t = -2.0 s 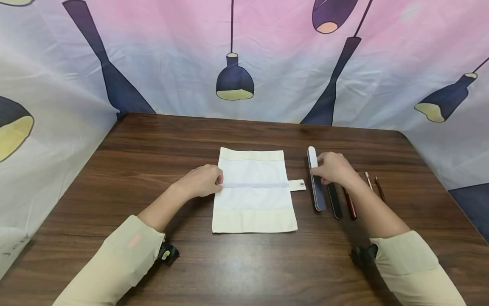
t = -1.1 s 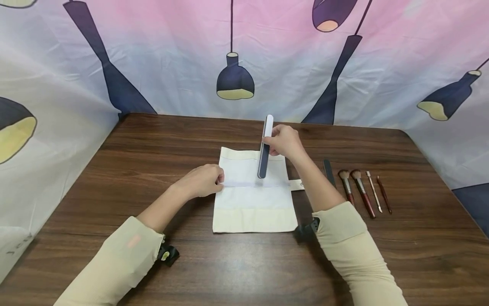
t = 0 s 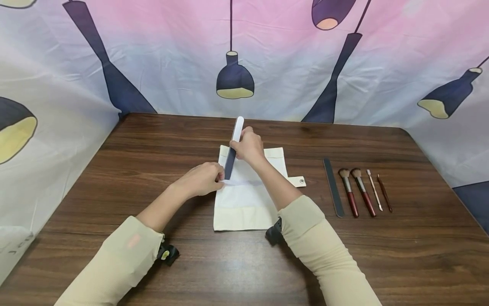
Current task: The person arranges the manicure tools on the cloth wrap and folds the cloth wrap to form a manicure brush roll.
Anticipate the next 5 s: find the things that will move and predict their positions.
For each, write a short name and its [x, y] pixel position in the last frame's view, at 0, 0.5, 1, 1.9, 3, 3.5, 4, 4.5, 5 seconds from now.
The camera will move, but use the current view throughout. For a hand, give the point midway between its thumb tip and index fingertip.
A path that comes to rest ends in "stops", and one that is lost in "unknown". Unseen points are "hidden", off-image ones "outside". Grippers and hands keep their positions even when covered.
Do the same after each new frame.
white and gray nail buffer: [234, 150] [231, 160] [227, 172] [227, 180] [225, 197] stops
black nail file: [334, 188] [334, 188] [334, 188] [334, 188] [334, 188] [332, 190] [332, 188] [323, 171] [293, 144]
left hand: [215, 184] [215, 183] [213, 182] [213, 183] [213, 184] [213, 185] [214, 185] [224, 179] [232, 185]
right hand: [229, 139] [227, 150] [222, 162] [224, 170] [317, 168] [325, 183] [324, 178] [317, 162] [288, 135]

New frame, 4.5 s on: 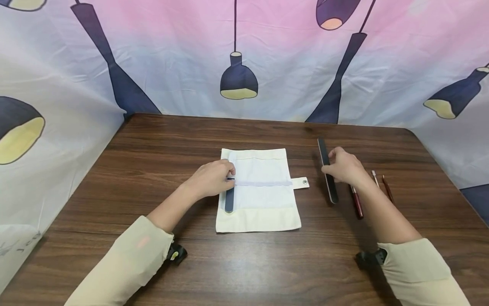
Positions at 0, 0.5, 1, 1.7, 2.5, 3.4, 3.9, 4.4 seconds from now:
black nail file: [328, 172] [297, 144] [268, 134] [253, 149] [249, 170] [250, 178] [252, 186] [255, 185]
right hand: [321, 162] [292, 135] [264, 126] [248, 140] [243, 160] [245, 170] [246, 178] [254, 171]

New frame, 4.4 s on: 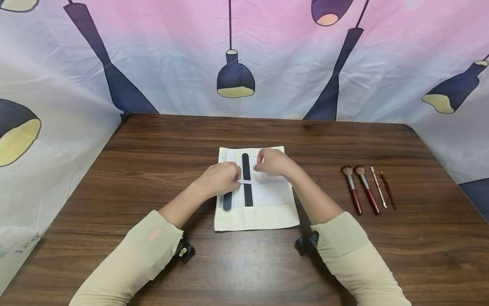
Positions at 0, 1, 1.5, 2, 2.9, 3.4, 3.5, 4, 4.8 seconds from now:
red-handled brush: [353, 190] [353, 190] [352, 191] [328, 176] [279, 146] [262, 144] [262, 145] [260, 157] [259, 170]
left hand: [231, 183] [232, 183] [231, 183] [235, 183] [247, 186] stops
right hand: [252, 169] [342, 178] [342, 179] unknown

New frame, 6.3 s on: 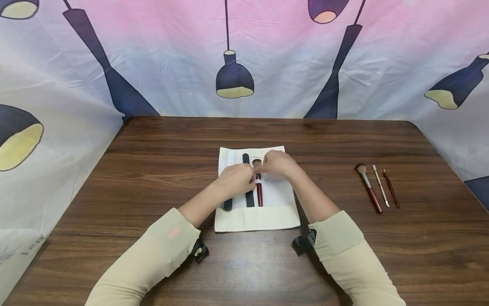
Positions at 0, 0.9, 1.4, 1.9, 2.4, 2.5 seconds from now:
red-handled brush: [370, 189] [370, 189] [367, 188] [367, 188] [336, 166] [327, 162]
right hand: [258, 170] [352, 164] [357, 171] [358, 172] [331, 149] [325, 146]

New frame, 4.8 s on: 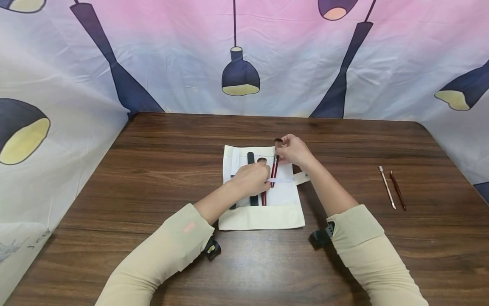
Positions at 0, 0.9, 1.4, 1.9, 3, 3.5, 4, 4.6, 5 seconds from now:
red-handled brush: [275, 164] [275, 175] [277, 181] [279, 187] stops
silver cuticle pusher: [387, 187] [387, 187] [387, 187] [387, 187] hidden hidden hidden [329, 150] [307, 141]
right hand: [272, 147] [265, 157] [266, 166] [278, 161] unknown

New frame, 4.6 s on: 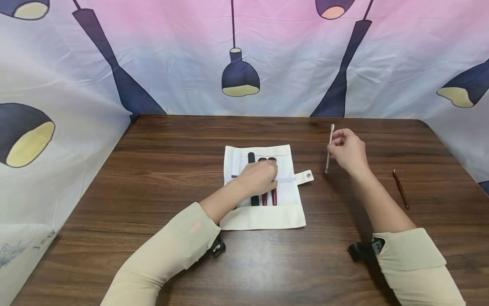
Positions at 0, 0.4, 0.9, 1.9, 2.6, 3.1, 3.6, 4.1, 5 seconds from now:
silver cuticle pusher: [329, 149] [307, 140] [289, 149] [282, 164] [282, 170] [283, 178] [283, 183] stops
right hand: [327, 140] [304, 133] [286, 139] [278, 153] [277, 155] [277, 164] [277, 169] [294, 161] unknown

